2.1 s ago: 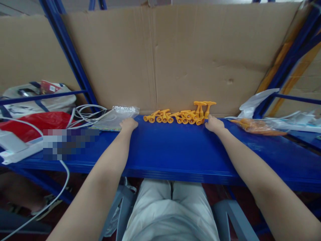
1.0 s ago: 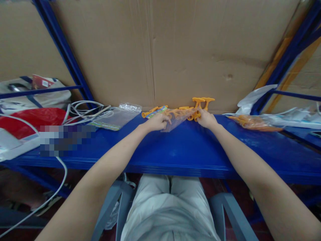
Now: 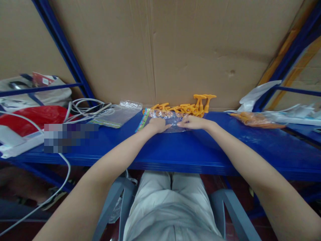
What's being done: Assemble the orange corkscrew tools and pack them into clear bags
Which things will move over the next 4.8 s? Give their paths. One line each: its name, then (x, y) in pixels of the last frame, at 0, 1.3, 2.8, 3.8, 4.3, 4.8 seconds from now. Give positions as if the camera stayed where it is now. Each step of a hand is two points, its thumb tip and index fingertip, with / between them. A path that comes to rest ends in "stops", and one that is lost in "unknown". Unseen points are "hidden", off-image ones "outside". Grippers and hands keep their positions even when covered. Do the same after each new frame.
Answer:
clear plastic bag with colorful header: (165, 123) (164, 119) (164, 116) (164, 119) (165, 119) (167, 123)
orange corkscrew tool: hidden hidden hidden (200, 103) (183, 114) (170, 125)
left hand: (172, 125)/(163, 125) (170, 114)/(169, 112) (163, 109)/(165, 111) (166, 112)/(167, 115) (166, 112)/(168, 114) (172, 115)/(173, 117)
right hand: (176, 126)/(187, 128) (177, 114)/(179, 117) (190, 105)/(188, 109) (205, 96)/(202, 94) (188, 108)/(189, 107) (176, 127)/(173, 123)

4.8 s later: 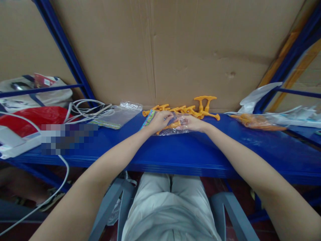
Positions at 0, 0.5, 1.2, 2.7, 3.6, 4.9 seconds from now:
orange corkscrew tool: (170, 127) (167, 126) (162, 128) stops
orange corkscrew tool: (210, 115) (210, 115) (210, 115) (209, 115) (214, 121) (206, 105)
left hand: (172, 116)/(173, 119) (154, 118)/(150, 121) (156, 120)/(154, 122) (160, 121)/(160, 123) stops
right hand: (176, 129)/(173, 124) (174, 130)/(172, 125) (174, 128)/(170, 125) (214, 120)/(214, 116) (210, 116)/(212, 121) (213, 99)/(212, 98)

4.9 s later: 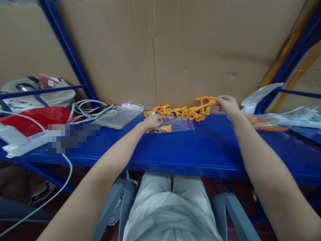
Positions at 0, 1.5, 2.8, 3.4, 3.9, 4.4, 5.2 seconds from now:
orange corkscrew tool: (207, 105) (173, 123) (170, 122) stops
right hand: (214, 99)/(213, 99) (180, 127)/(177, 125) (180, 125)/(179, 123) (176, 129)/(175, 127) (179, 125)/(178, 123) (179, 124)/(176, 121) unknown

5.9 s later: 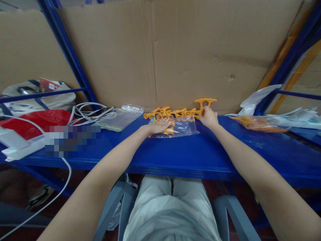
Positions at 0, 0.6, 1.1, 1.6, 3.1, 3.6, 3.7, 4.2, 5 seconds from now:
orange corkscrew tool: (199, 116) (200, 119) (201, 121) (206, 125) (192, 124) (186, 119) (185, 118) (182, 119) (177, 124)
right hand: (200, 114)/(200, 110) (197, 107)/(200, 101) (196, 120)/(197, 120) unknown

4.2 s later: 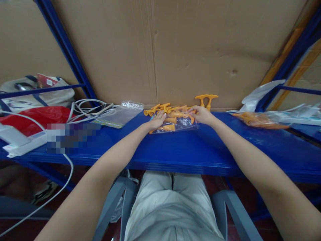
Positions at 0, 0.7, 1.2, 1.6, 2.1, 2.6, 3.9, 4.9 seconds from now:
orange corkscrew tool: (183, 116) (178, 120) (177, 120) (176, 119) (176, 119) (176, 119) (174, 121) (174, 121)
left hand: (166, 113)/(164, 110) (170, 113)/(170, 111) (172, 117)/(170, 112) (174, 122)/(171, 113) (171, 119)/(171, 115) (170, 119)/(169, 123) (171, 122)/(167, 127) (172, 123)/(169, 120)
right hand: (189, 115)/(187, 113) (186, 119)/(184, 116) (185, 120)/(188, 117) (182, 126)/(181, 114) (180, 124)/(184, 120) (176, 125)/(179, 128) (175, 128)/(174, 125) (180, 124)/(182, 124)

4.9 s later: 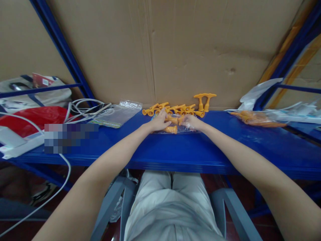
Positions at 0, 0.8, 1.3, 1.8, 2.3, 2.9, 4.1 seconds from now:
orange corkscrew tool: (198, 114) (200, 114) (199, 115) (202, 110) (208, 107) (195, 121) (184, 122)
right hand: (178, 124)/(181, 124) (203, 114)/(201, 110) (198, 116)/(202, 113) (203, 110)/(205, 107) (206, 103)/(208, 95) (191, 124)/(187, 121) (184, 124)/(180, 122)

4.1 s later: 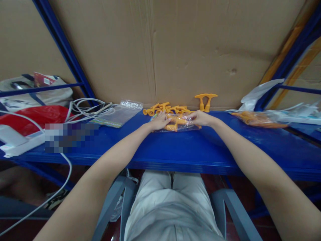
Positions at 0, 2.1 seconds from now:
orange corkscrew tool: (185, 122) (175, 123)
left hand: (171, 118)/(168, 120) (172, 114)/(173, 116)
right hand: (185, 124)/(181, 122) (184, 127)/(182, 130)

